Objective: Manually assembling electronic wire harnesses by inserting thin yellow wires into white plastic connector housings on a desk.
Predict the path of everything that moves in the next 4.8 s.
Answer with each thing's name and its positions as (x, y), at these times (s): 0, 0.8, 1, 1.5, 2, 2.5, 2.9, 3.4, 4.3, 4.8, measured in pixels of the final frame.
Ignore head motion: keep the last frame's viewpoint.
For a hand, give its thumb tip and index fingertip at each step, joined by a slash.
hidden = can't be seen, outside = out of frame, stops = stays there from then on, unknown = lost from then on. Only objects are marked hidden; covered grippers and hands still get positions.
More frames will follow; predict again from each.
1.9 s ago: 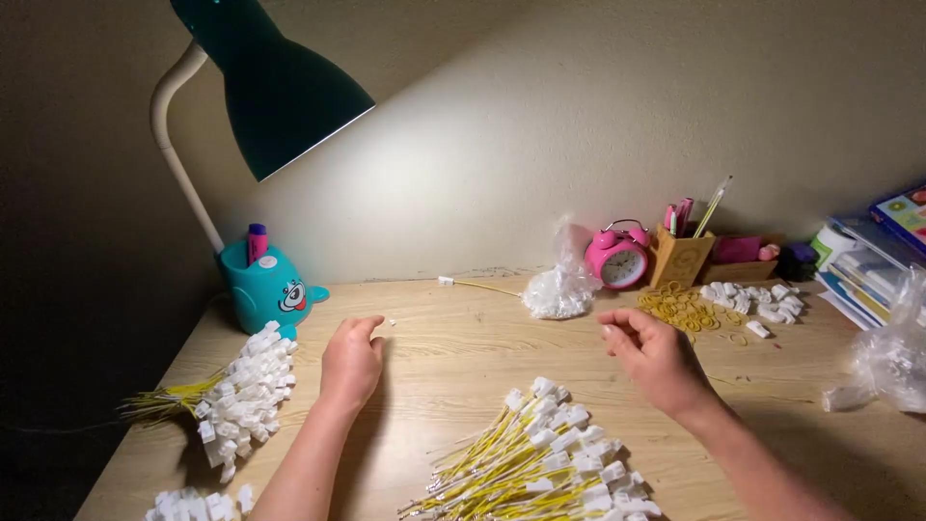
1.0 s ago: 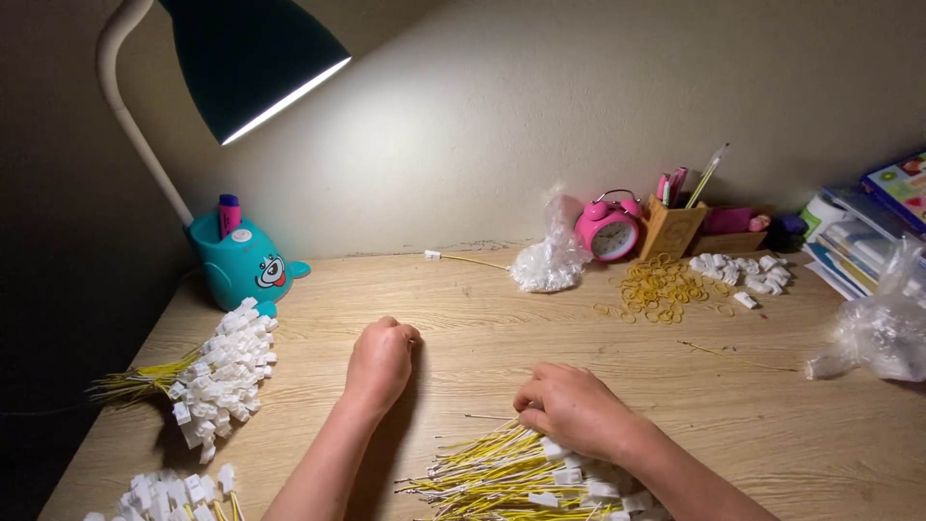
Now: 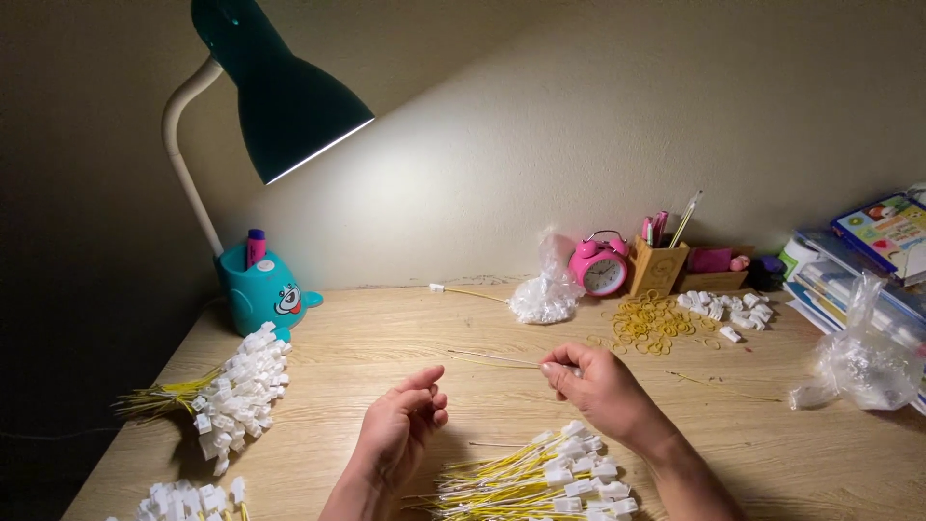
yellow wire harness with white plug: (503, 360) (487, 393) (486, 392) (493, 380) (491, 378) (494, 398) (488, 397) (500, 397) (500, 391) (496, 397)
left hand: (433, 398)/(442, 372) (460, 382)/(463, 387) (451, 378)/(451, 383) (440, 376)/(450, 376) (434, 378)/(447, 387) (450, 384)/(463, 391) (476, 392)/(486, 397) (465, 398)/(464, 378) (447, 410)/(448, 377) (443, 384)/(455, 378)
right hand: (545, 370)/(540, 372) (532, 396)/(512, 380) (533, 391)/(515, 370) (539, 377)/(535, 356) (553, 370)/(545, 350) (521, 386)/(510, 378) (490, 399)/(490, 409) (501, 394)/(508, 410) (502, 390)/(499, 397) (496, 393)/(495, 399)

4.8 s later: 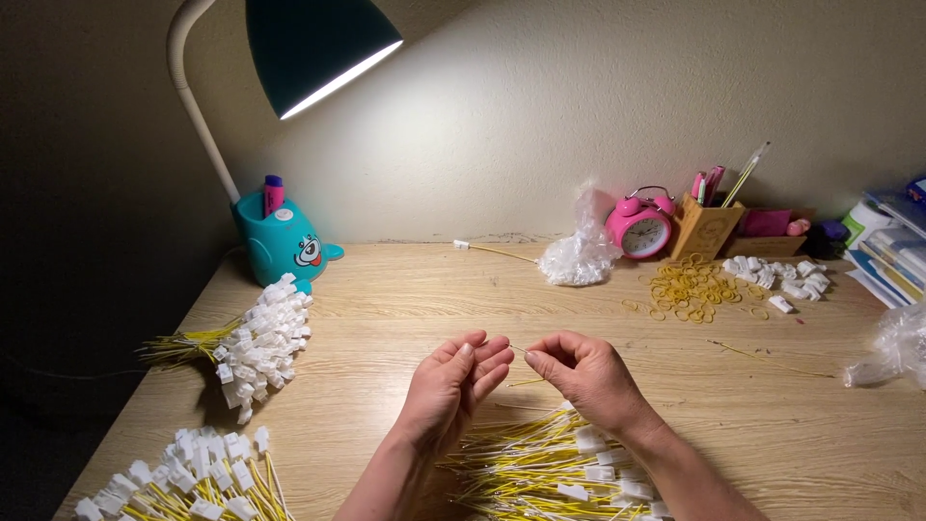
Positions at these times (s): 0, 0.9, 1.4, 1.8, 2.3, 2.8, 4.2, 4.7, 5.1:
tiny white connector piece: hidden (490, 353) (498, 355) (502, 358) (507, 365) (507, 367) stops
left hand: (470, 344)/(483, 338) (487, 353)/(492, 342) (495, 362)/(485, 340) (499, 361)/(492, 344) (502, 366)/(496, 345) stops
right hand: (527, 357)/(525, 362) (528, 358)/(522, 364) (529, 360)/(531, 375) (533, 361)/(536, 378) stops

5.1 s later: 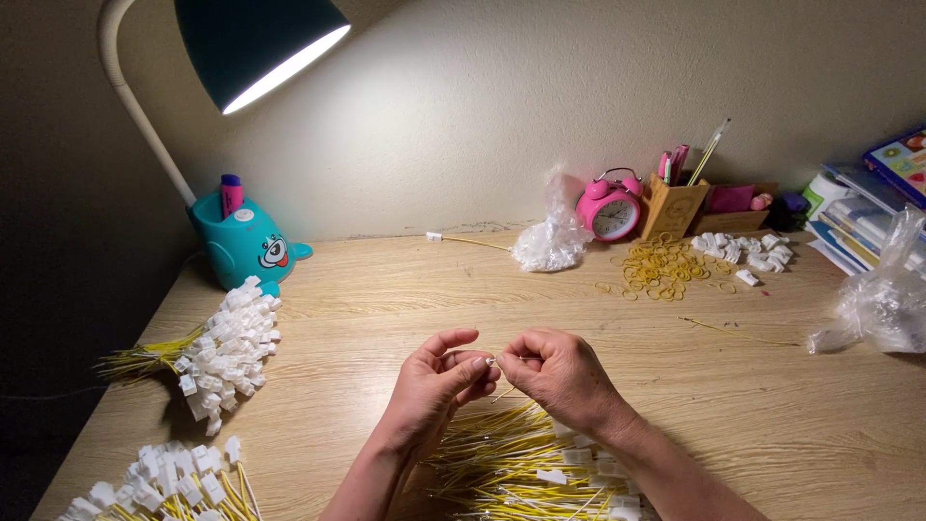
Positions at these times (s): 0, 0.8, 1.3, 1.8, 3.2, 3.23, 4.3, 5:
yellow wire harness with white plug: (502, 365) (493, 348) (500, 349) (503, 352) stops

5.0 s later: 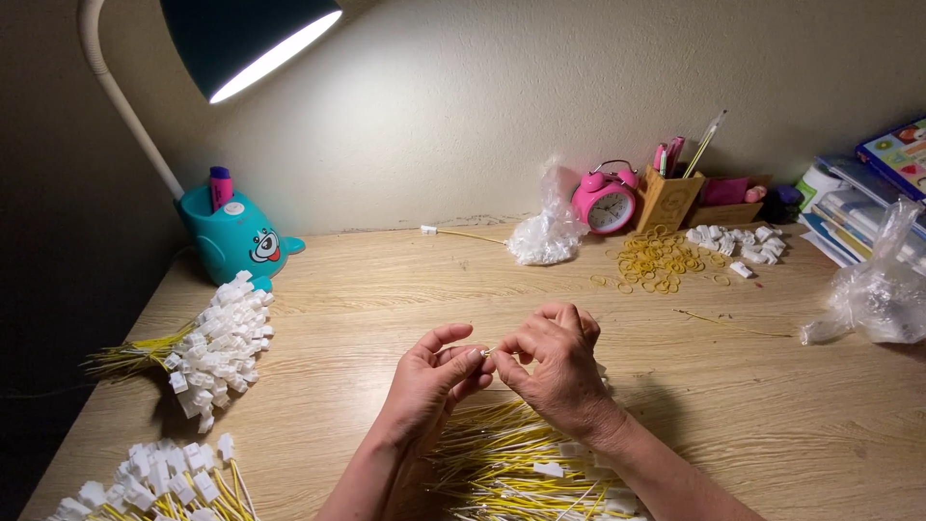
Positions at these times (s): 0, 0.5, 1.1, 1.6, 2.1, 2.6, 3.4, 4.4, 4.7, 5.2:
yellow wire harness with white plug: (495, 350) (489, 339) (482, 326) stops
yellow wire harness with white plug: hidden hidden hidden (504, 404) (499, 387) (510, 302) (493, 329) (502, 339) (501, 340) (501, 347)
tiny white connector piece: (483, 352) (457, 351) (431, 351) hidden hidden hidden hidden hidden hidden hidden
tiny white connector piece: hidden hidden (434, 367) hidden hidden hidden hidden hidden hidden (468, 336)
left hand: (477, 354)/(469, 333) (436, 341)/(432, 325) (416, 353)/(423, 337) (436, 367)/(436, 365) (450, 344)/(459, 334) (420, 344)/(435, 323) (437, 320)/(453, 319) (447, 333)/(456, 314) (450, 330)/(453, 324) (463, 340)/(471, 323)
right hand: (492, 354)/(506, 365) (522, 335)/(519, 329) (536, 383)/(540, 391) (545, 386)/(549, 388) (545, 360)/(551, 366) (568, 311)/(564, 315) (545, 334)/(541, 339) (502, 341)/(502, 340) (502, 338)/(502, 346) (500, 345)/(501, 358)

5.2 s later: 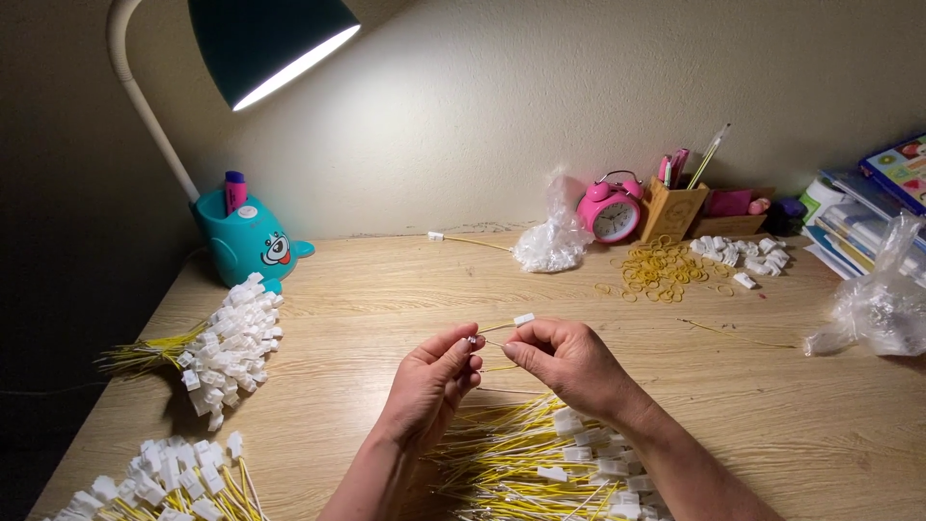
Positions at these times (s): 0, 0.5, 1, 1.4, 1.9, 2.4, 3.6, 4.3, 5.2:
tiny white connector piece: (473, 340) (485, 348) (488, 350) (491, 355) (489, 357) (479, 351) (484, 349) stops
left hand: (468, 343)/(476, 327) (479, 353)/(481, 333) stops

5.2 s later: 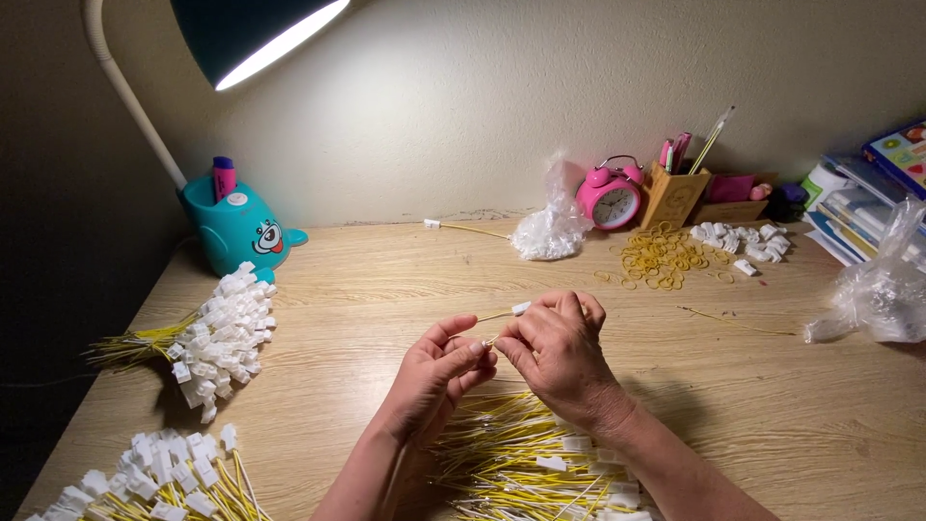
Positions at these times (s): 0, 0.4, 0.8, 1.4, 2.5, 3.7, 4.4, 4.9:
right hand: (496, 345)/(509, 349) (495, 345)/(506, 352) (496, 348)/(506, 351) (501, 347)/(508, 348) (519, 336)/(528, 344) (505, 347)/(513, 350) stops

